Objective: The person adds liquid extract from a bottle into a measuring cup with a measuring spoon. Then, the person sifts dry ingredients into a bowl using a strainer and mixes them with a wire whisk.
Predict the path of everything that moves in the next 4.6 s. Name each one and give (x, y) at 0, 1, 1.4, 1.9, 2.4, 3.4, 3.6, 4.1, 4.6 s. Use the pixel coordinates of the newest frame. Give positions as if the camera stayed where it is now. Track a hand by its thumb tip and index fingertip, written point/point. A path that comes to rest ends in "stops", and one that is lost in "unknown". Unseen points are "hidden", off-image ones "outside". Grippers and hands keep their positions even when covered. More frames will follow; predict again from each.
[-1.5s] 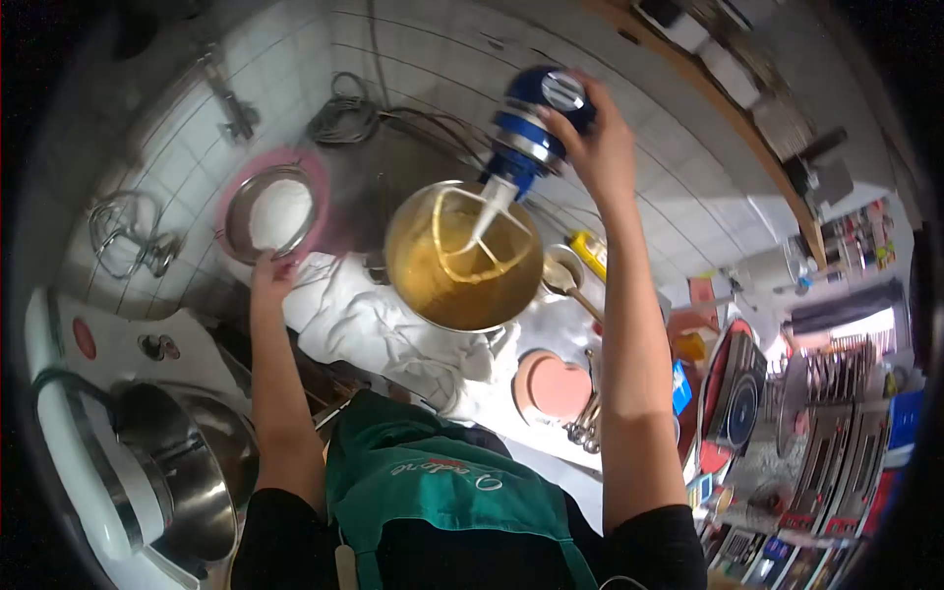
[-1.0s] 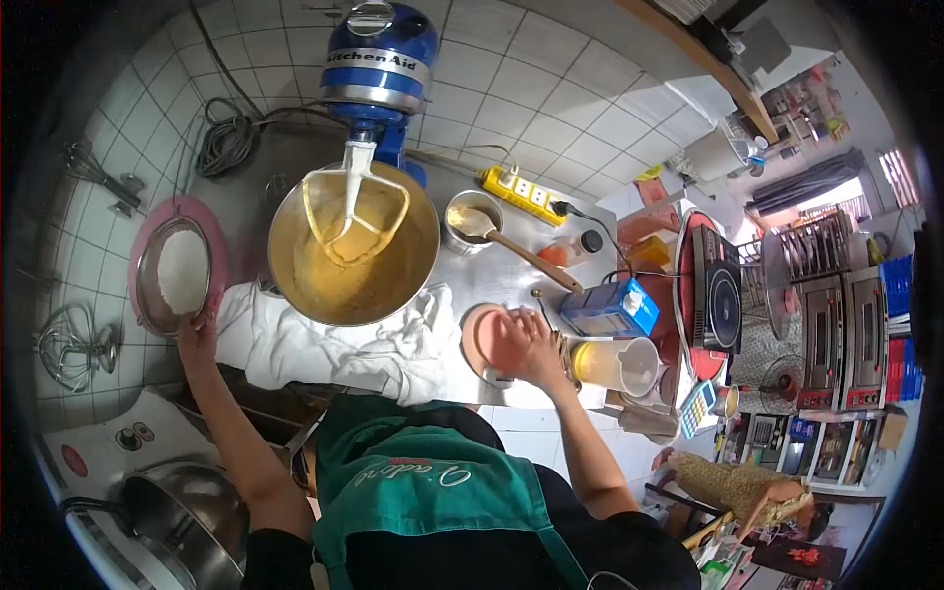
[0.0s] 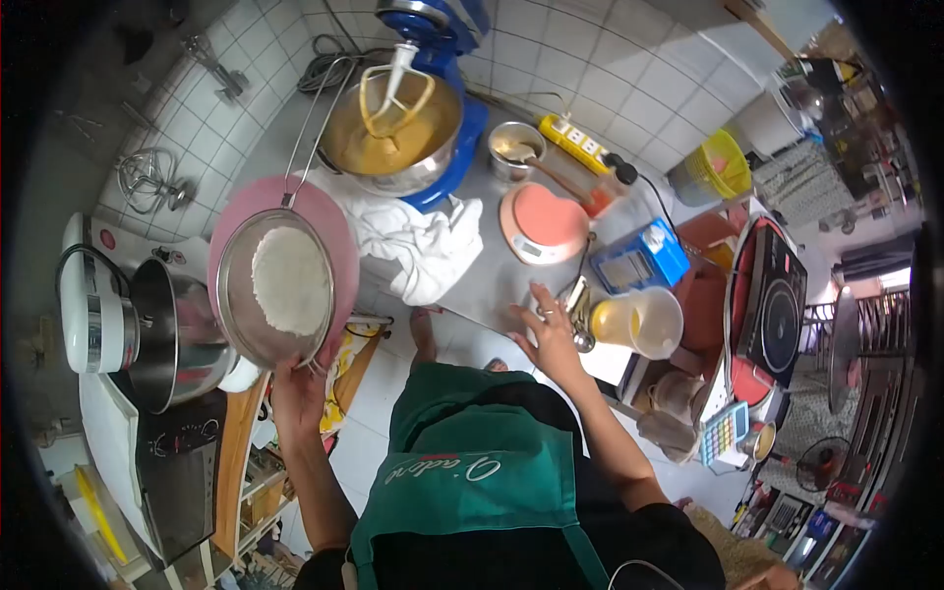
pink plastic bowl: (285, 273) (502, 310) (507, 282) stops
metal mesh strainer: (276, 289) (485, 309) (493, 272) stops
wire hand whisk: (356, 117) (356, 117) (356, 117) (356, 117) (412, 154) (562, 273) (538, 330) (540, 307) (529, 293)
left hand: (294, 356)/(306, 335) (431, 305)/(440, 304) (448, 238)/(447, 232) (266, 165)/(271, 167) (356, 134)/(356, 141) (445, 286)/(444, 266) (441, 231)/(440, 215) (439, 237)/(442, 227) (440, 247)/(440, 237)
right hand: (515, 335)/(516, 308) (568, 409)/(590, 378) (530, 389)/(551, 361) (541, 373)/(565, 349) (499, 413)/(524, 399) (546, 326)/(572, 281) (546, 358)/(525, 307) (533, 330)/(512, 284) (519, 324)/(504, 281)

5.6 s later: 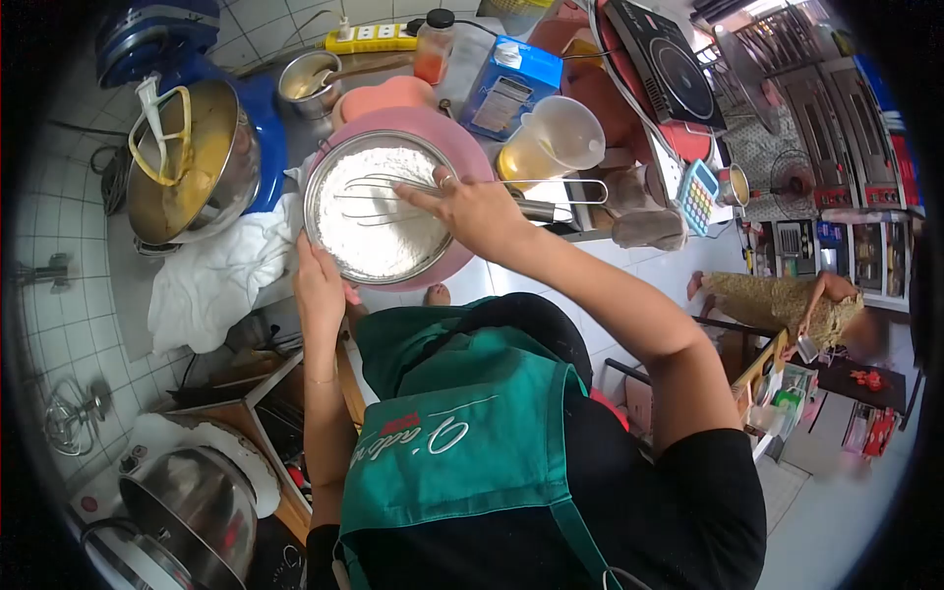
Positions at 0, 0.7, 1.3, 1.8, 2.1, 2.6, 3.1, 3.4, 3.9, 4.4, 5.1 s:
pink plastic bowl: (398, 199) (381, 205) (374, 207) (396, 201) (399, 198) (389, 204) (391, 200) (396, 195) (401, 197) (410, 196) (396, 212)
metal mesh strainer: (381, 206) (364, 208) (357, 207) (381, 211) (385, 205) (383, 214) (397, 222) (402, 237) (408, 235) (410, 233) (399, 219)
wire hand whisk: (428, 204) (447, 214) (447, 214) (447, 214) (446, 204) (428, 227) (453, 246) (442, 223) (480, 227) (483, 230) (472, 221)
left hand: (320, 244)/(318, 227) (306, 244)/(296, 233) (299, 241)/(293, 228) (319, 251)/(318, 242) (321, 248)/(309, 231) (320, 265)/(299, 242) (327, 271)/(309, 249) (324, 273)/(312, 259) (341, 269)/(354, 299) (334, 271)/(356, 290) (315, 278)/(336, 301)
right hand: (447, 210)/(400, 183) (452, 349)/(459, 338) (570, 387)/(570, 380) (579, 377)/(576, 370) (480, 240)/(447, 207) (467, 249)/(406, 221) (457, 271)/(408, 244) (446, 249)/(396, 227) (505, 244)/(476, 200) (503, 243)/(504, 235) (513, 253)/(505, 219)

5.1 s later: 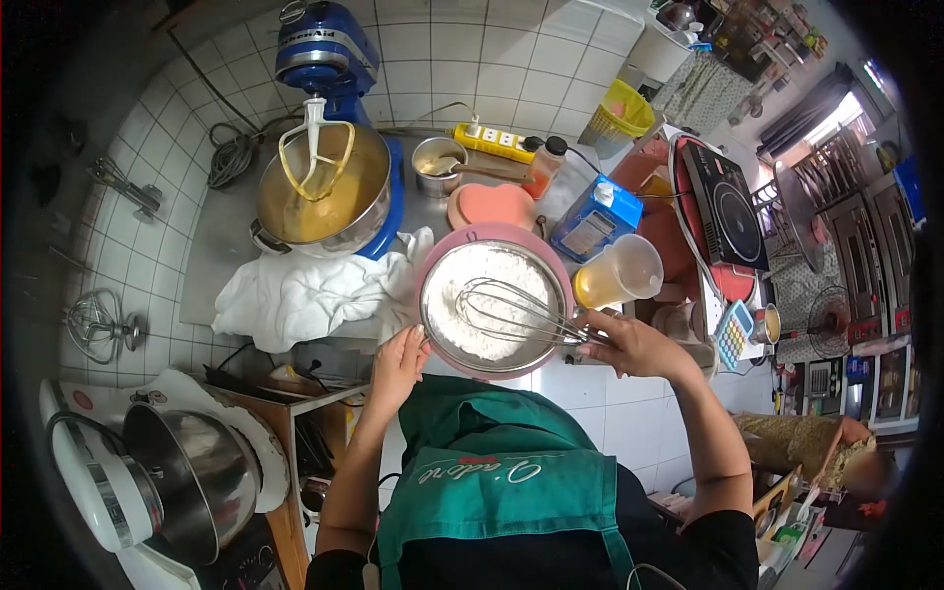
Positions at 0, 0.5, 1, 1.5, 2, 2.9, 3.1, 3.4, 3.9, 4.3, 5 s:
wire hand whisk: (549, 323) (535, 313) (527, 336) (500, 333) (520, 300) (496, 348) (494, 380) (493, 367) (493, 370) (494, 345) (493, 352)
right hand: (581, 351)/(579, 326) (563, 336)/(555, 306) (539, 340)/(504, 308) (512, 346)/(508, 320) (571, 318)/(578, 288) (488, 341)/(478, 314) (483, 361)/(474, 336) (484, 354)/(479, 335) (485, 356)/(476, 336) (469, 339)/(462, 315) (485, 338)/(474, 316)

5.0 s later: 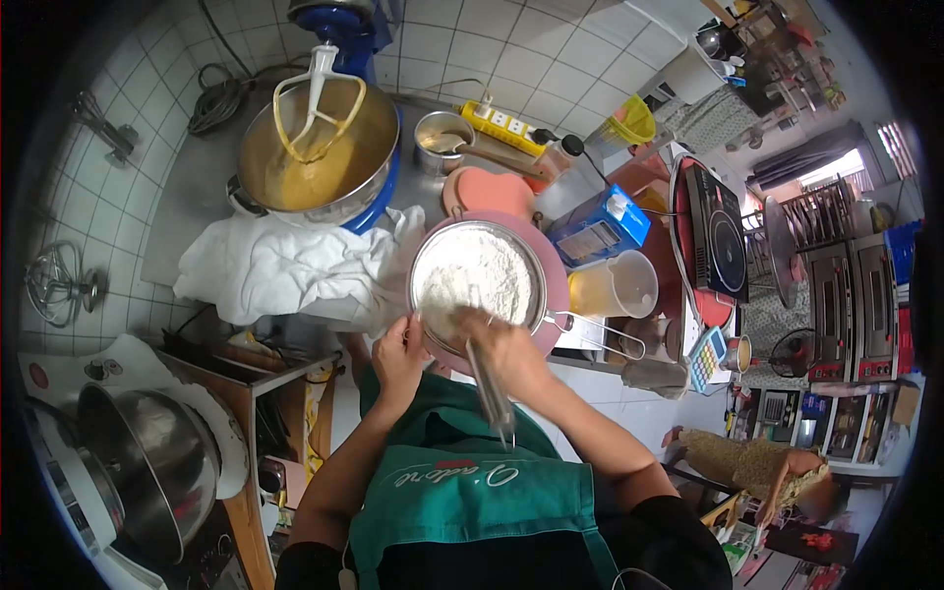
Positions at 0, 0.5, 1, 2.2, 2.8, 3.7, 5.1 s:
wire hand whisk: (476, 351) (466, 359) (510, 328) (502, 337) (512, 327) (528, 288) (502, 332)
left hand: (420, 317)/(421, 335) (416, 317)/(419, 336) (409, 315)/(405, 346) (403, 325)/(403, 309) (415, 314)/(418, 347) stops
right hand: (477, 341)/(469, 316) (463, 352)/(462, 329) (500, 330)/(504, 298) (499, 336)/(507, 303) (497, 334)/(496, 301) (500, 287)/(501, 264) (484, 340)/(493, 303)

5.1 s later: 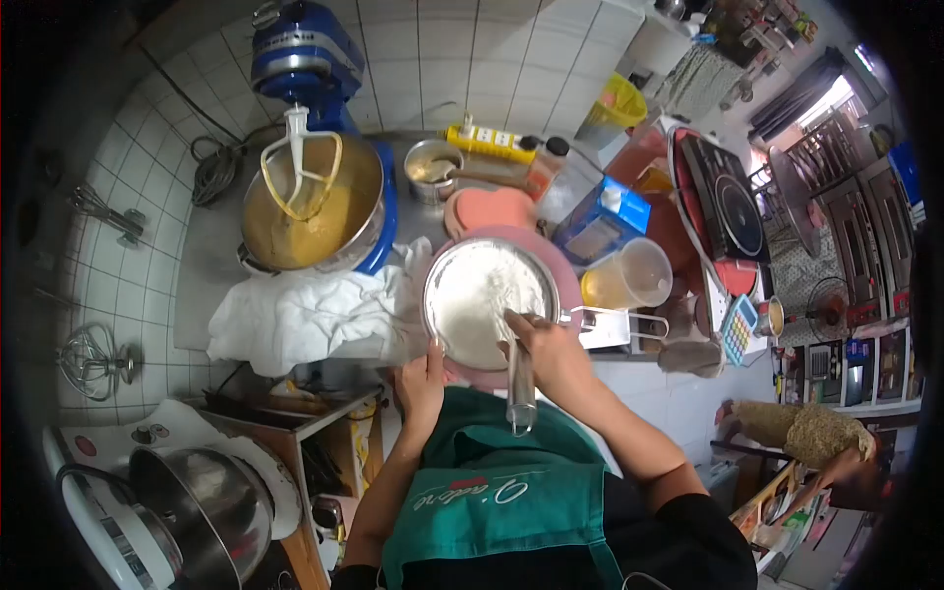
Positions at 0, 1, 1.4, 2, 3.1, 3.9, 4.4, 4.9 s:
wire hand whisk: (516, 347) (540, 357) (527, 352) (523, 322) (488, 343) (491, 381) (472, 377) (487, 370)
left hand: (435, 342)/(444, 372) (433, 343)/(443, 373) (435, 341)/(443, 374) (439, 343)/(440, 367) (433, 344)/(440, 371) (436, 340)/(443, 367) (435, 338)/(444, 365) (420, 313)/(425, 342)
right hand: (500, 358)/(503, 320) (525, 356)/(515, 324) (511, 350)/(505, 319) (502, 322)/(497, 301) (486, 362)/(474, 333) (492, 375)/(478, 348) (481, 359)/(469, 338) (490, 362)/(485, 341)

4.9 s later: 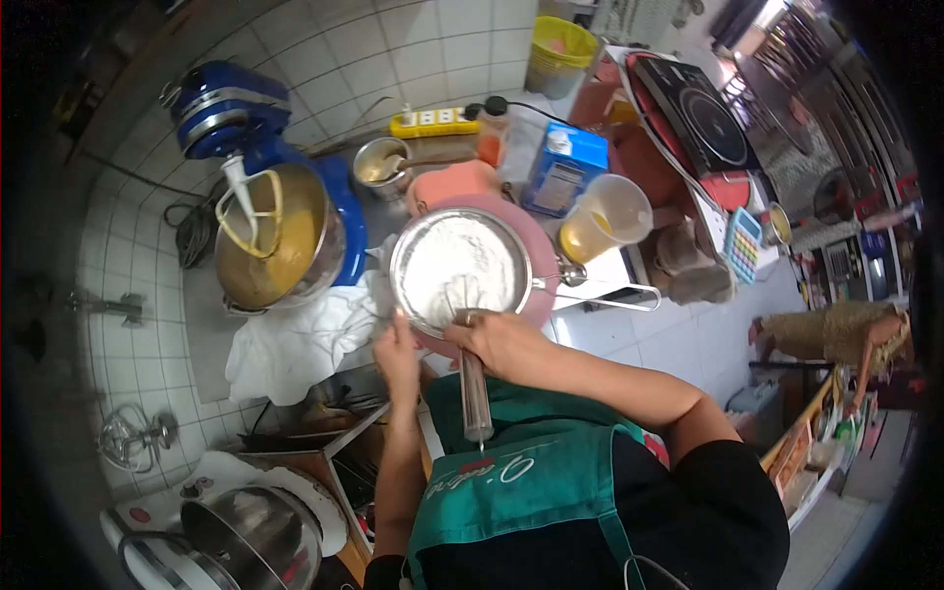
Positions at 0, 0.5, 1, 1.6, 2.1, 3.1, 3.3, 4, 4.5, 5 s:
pink plastic bowl: (474, 276) (450, 287) stops
metal mesh strainer: (460, 273) (452, 271) (445, 275) (445, 273) (450, 272) (448, 275) (451, 270) (447, 271) (443, 280) (440, 284)
wire hand whisk: (469, 351) (517, 287) (521, 291) (500, 283) (469, 310) (490, 229) (483, 220) (472, 217) (466, 209) (449, 226)
left hand: (398, 310)/(414, 336) (461, 366)/(479, 369) (535, 380)/(522, 376) (435, 405)/(428, 403) (426, 404)/(419, 405) (429, 406)/(419, 405) (430, 402)/(420, 401) (415, 402)/(405, 402) (389, 397)/(381, 396) (385, 394)/(378, 392)
right hand: (470, 343)/(460, 323) (516, 301)/(521, 273) (530, 295)/(529, 290) (464, 288)/(481, 300) (444, 325)/(451, 323) (488, 185)/(500, 212) (477, 181)/(487, 204) (465, 186)/(473, 203) (451, 192)/(464, 206) (427, 186)/(441, 204)

